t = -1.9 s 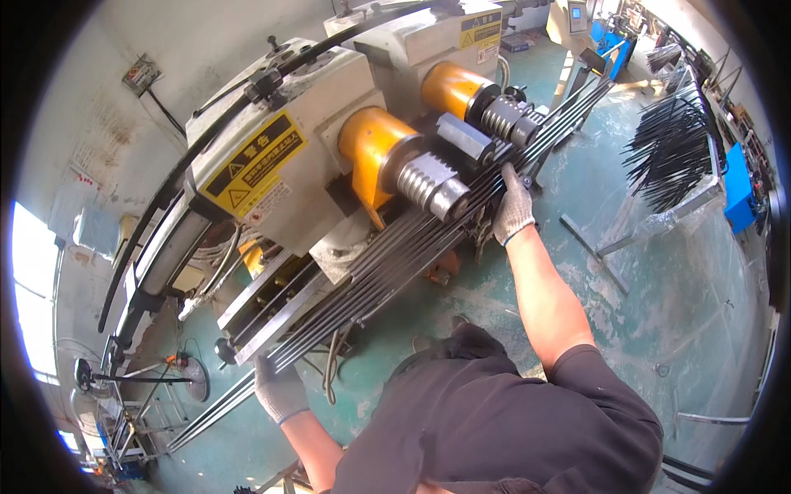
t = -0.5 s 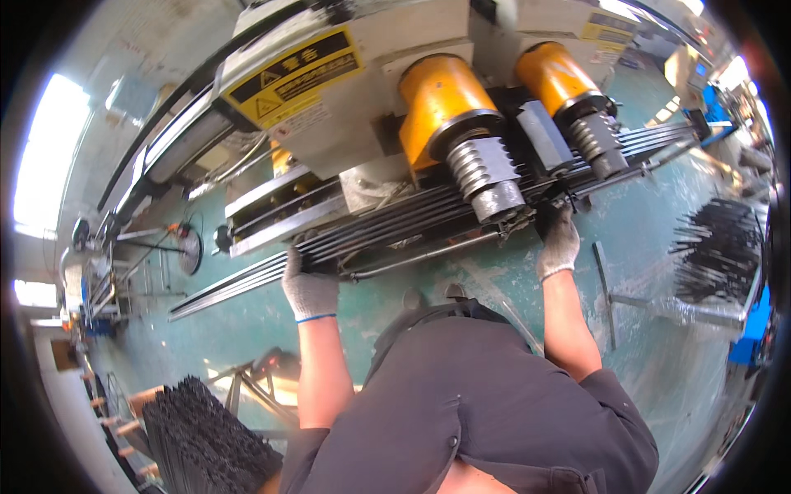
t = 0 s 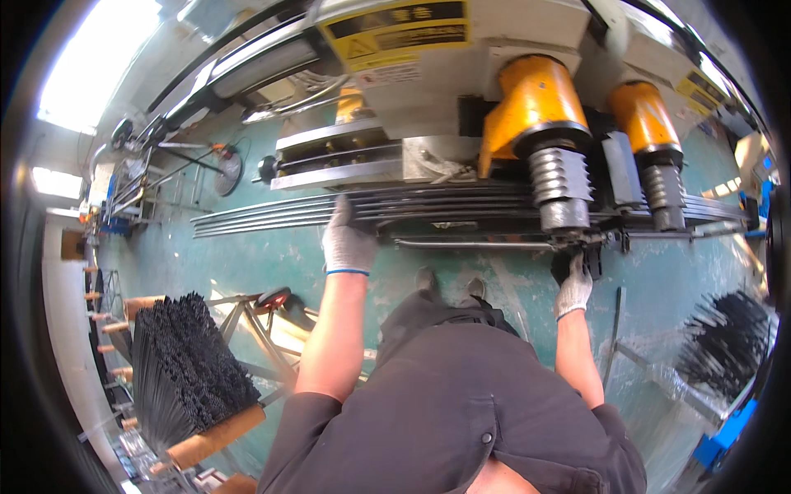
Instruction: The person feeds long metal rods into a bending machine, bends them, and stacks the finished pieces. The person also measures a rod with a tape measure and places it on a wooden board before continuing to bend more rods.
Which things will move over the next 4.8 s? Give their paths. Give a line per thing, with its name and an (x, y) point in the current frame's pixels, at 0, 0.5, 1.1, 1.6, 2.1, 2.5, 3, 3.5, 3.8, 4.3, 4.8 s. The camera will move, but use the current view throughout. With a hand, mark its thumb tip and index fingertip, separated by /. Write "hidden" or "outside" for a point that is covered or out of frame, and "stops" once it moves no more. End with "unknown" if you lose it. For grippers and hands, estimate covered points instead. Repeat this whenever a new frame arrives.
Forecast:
bundle of black metal rods: (599, 205) (440, 229) (290, 229) (409, 201) (590, 203) (590, 203) (590, 203) (590, 203) (589, 203) (590, 204) (590, 213)
left hand: (342, 197)/(357, 189) (230, 217)/(245, 204) (199, 223)/(209, 214) (198, 238)/(212, 225) (374, 262)/(375, 257) (402, 250)/(401, 241) (387, 261)/(389, 263) (312, 227)/(320, 217) (213, 190)/(247, 158) outside (671, 7)/outside
right hand: (580, 253)/(573, 252) (545, 277)/(538, 280) (516, 323)/(508, 330) (505, 298)/(502, 305) (546, 278)/(546, 282) (548, 277)/(548, 282) (528, 329)/(530, 335) (569, 258)/(572, 250) (613, 227)/(611, 216) (602, 171)/(608, 165) (622, 174)/(627, 165)

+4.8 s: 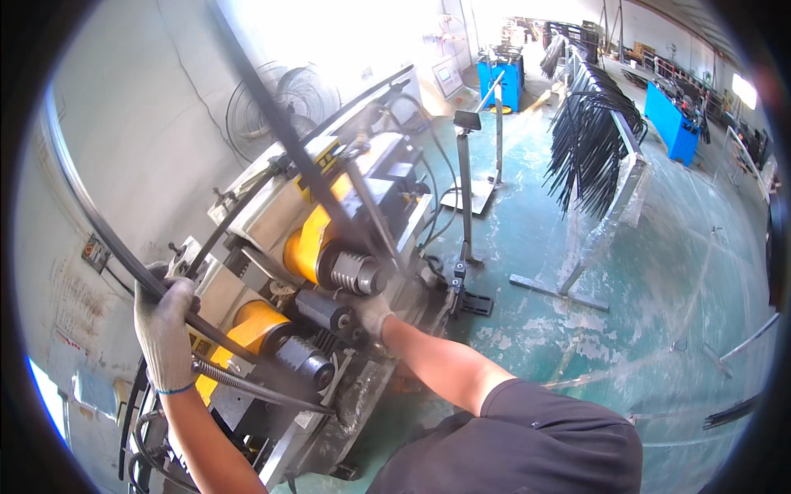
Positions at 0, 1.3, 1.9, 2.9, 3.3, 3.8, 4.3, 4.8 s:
bundle of black metal rods: (350, 340) (352, 333) (362, 329) (350, 343) (366, 336) (594, 301) (654, 193) (631, 139)
left hand: (182, 282)/(171, 270) (191, 273)/(173, 267) (150, 271)/(142, 267) (145, 302)/(137, 298) (130, 338)/(129, 335) (397, 470)/(403, 460) (549, 347)/(543, 344) (560, 344)/(553, 344)
right hand: (340, 296)/(341, 284) (340, 293)/(341, 277) (350, 303)/(351, 297) (348, 306)/(346, 304) (352, 313)/(349, 311) (589, 245)/(588, 251) (645, 155)/(647, 152) (627, 133)/(629, 128)

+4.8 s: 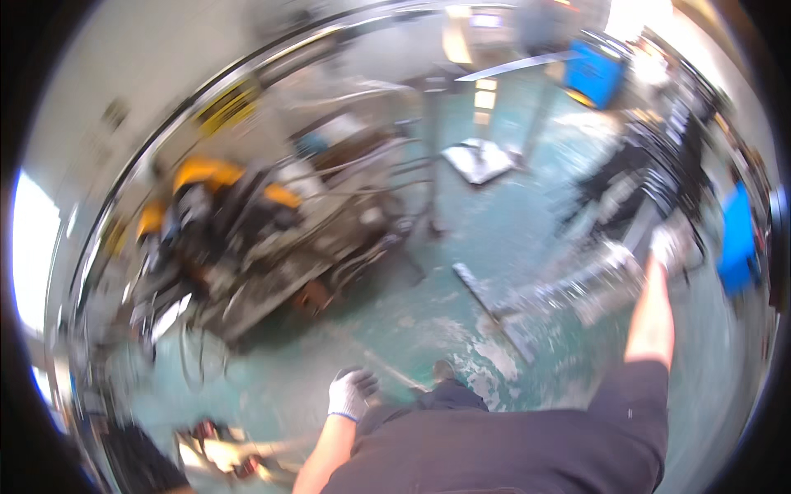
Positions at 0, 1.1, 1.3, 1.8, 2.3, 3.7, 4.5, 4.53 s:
left hand: (360, 372)/(361, 365) (254, 472)/(257, 467) (240, 475)/(244, 472) (216, 483)/(218, 481) (190, 484)/(191, 482) (166, 469)/(168, 464) (162, 472)/(162, 468) (160, 472)/(160, 468)
right hand: (670, 219)/(678, 216) (235, 370)/(232, 362) (170, 414)/(165, 408) (141, 487)/(134, 477) (140, 484)/(139, 478) (132, 470)/(128, 462) (126, 448)/(124, 444) (125, 442)/(123, 439)

